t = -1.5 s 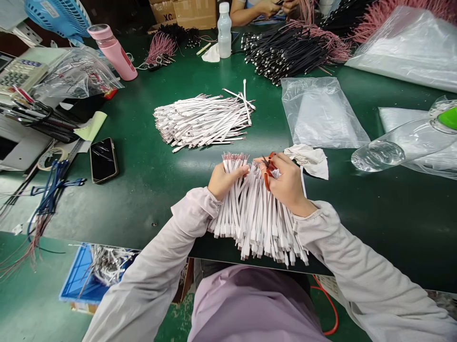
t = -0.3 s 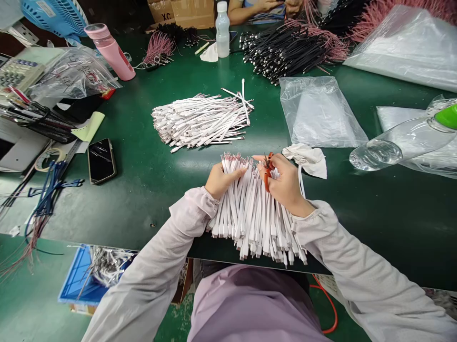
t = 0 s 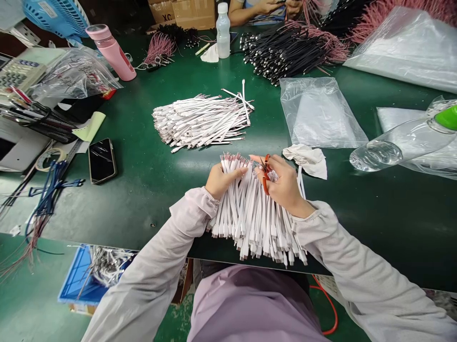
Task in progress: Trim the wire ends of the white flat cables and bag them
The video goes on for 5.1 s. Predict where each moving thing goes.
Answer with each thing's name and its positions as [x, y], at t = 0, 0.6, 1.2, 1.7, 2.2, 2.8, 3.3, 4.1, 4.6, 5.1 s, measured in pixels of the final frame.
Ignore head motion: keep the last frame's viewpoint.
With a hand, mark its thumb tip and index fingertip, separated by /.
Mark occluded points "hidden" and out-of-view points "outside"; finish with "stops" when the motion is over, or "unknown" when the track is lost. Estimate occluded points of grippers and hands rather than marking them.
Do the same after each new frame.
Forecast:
orange-handled scissors: [266, 170] [263, 171] [264, 170] [241, 167] [237, 166] [236, 165] [236, 165] [236, 165] [235, 165] [261, 165]
left hand: [249, 168]/[240, 173] [247, 166]/[241, 167] [239, 161]/[234, 163] [231, 157]/[227, 159] [230, 158]/[228, 159] [228, 159]/[228, 158] [228, 161]/[228, 158] [229, 162]/[228, 159] [230, 161]/[228, 158] [242, 166]/[235, 165]
right hand: [258, 170]/[249, 159] [256, 171]/[249, 165] [255, 168]/[254, 171] [240, 171]/[244, 176] [238, 170]/[240, 175] [233, 171]/[238, 174] [233, 171]/[240, 175] [234, 170]/[241, 175] [234, 169]/[241, 174] [250, 163]/[244, 154]

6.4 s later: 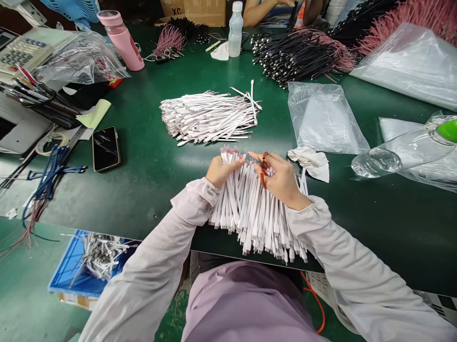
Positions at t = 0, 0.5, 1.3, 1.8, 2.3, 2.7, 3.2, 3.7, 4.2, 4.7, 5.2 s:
left hand: [248, 160]/[241, 163] [248, 162]/[243, 161] [249, 160]/[243, 161] [251, 163]/[248, 162] [251, 162]/[244, 163] [253, 161]/[243, 164] [254, 175]/[253, 167] [253, 166]/[243, 168] [248, 170]/[245, 168] [250, 166]/[241, 165] [251, 167]/[243, 164]
right hand: [257, 165]/[249, 153] [256, 165]/[248, 154] [255, 165]/[247, 154] [258, 163]/[253, 160] [257, 163]/[249, 151] [258, 162]/[251, 151] [258, 160]/[256, 159] [261, 162]/[253, 155] [261, 162]/[253, 158] [258, 165]/[252, 163] [259, 165]/[253, 163]

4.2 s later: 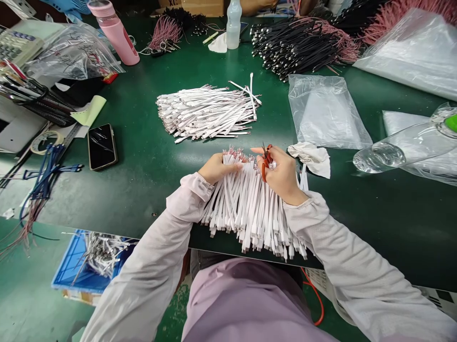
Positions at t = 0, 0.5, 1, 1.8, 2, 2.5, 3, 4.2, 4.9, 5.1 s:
orange-handled scissors: [266, 160] [263, 162] [264, 161] [265, 161] [266, 160] [268, 161] [260, 163] [272, 154] [265, 162] [275, 153]
left hand: [247, 167]/[244, 165] [249, 162]/[240, 162] [251, 164]/[241, 161] [249, 160]/[239, 159] [249, 157]/[243, 161] [251, 159]/[246, 159] [247, 157]/[244, 152] [246, 159]/[245, 157] [247, 161]/[246, 156] [251, 164]/[245, 162]
right hand: [260, 158]/[252, 154] [258, 161]/[251, 160] [258, 161]/[252, 159] [260, 160]/[253, 158] [259, 158]/[252, 151] [259, 158]/[253, 152] [244, 168]/[248, 170] [256, 156]/[261, 165] [250, 163]/[257, 172] [260, 156]/[257, 152]

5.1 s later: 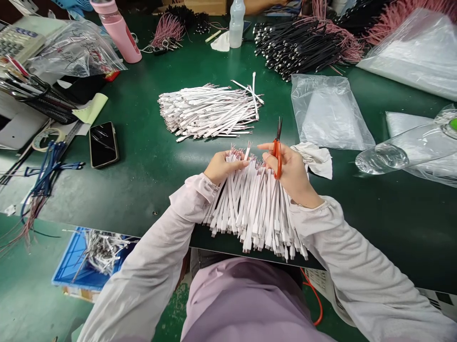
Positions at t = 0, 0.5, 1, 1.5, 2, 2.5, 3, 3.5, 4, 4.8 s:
orange-handled scissors: [278, 153] [270, 157] [266, 160] stops
right hand: [262, 156]/[259, 151] [262, 158]/[256, 147] [258, 161]/[252, 148] [258, 160]/[252, 149] [258, 160]/[253, 148] [257, 162]/[251, 159] [258, 161]/[253, 158] [258, 163]/[253, 164] [258, 163]/[251, 157] [257, 162]/[252, 152]

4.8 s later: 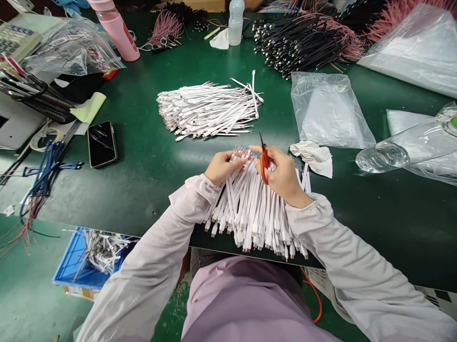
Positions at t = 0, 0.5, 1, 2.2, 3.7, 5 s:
orange-handled scissors: [264, 160] [261, 161] [263, 160] [260, 161] [260, 161] [253, 172]
left hand: [251, 159]/[247, 161] [253, 160]/[241, 161] [254, 161]/[242, 162] [249, 160]/[241, 159] [249, 162]/[244, 161] [244, 157]/[240, 155]
right hand: [257, 161]/[251, 152] [257, 163]/[251, 159] [258, 162]/[253, 160] [256, 164]/[249, 158] [256, 165]/[251, 164] [241, 176]/[253, 188]

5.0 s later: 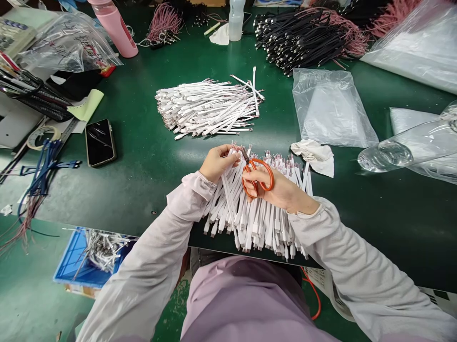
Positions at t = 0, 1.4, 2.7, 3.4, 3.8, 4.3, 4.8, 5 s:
orange-handled scissors: [253, 171] [262, 166] [273, 152] [266, 159] stops
left hand: [244, 156]/[240, 154] [242, 156]/[243, 156] [249, 158]/[244, 156] [250, 162]/[247, 154] [251, 163]/[244, 161] [247, 157]/[248, 157] [248, 157]/[243, 160] [249, 156]/[248, 159]
right hand: [241, 175]/[253, 187] [255, 166]/[265, 172] [258, 156]/[254, 149] [256, 164]/[249, 156] [256, 163]/[249, 153] [256, 165]/[247, 158] [257, 163]/[251, 164] [258, 163]/[250, 159]

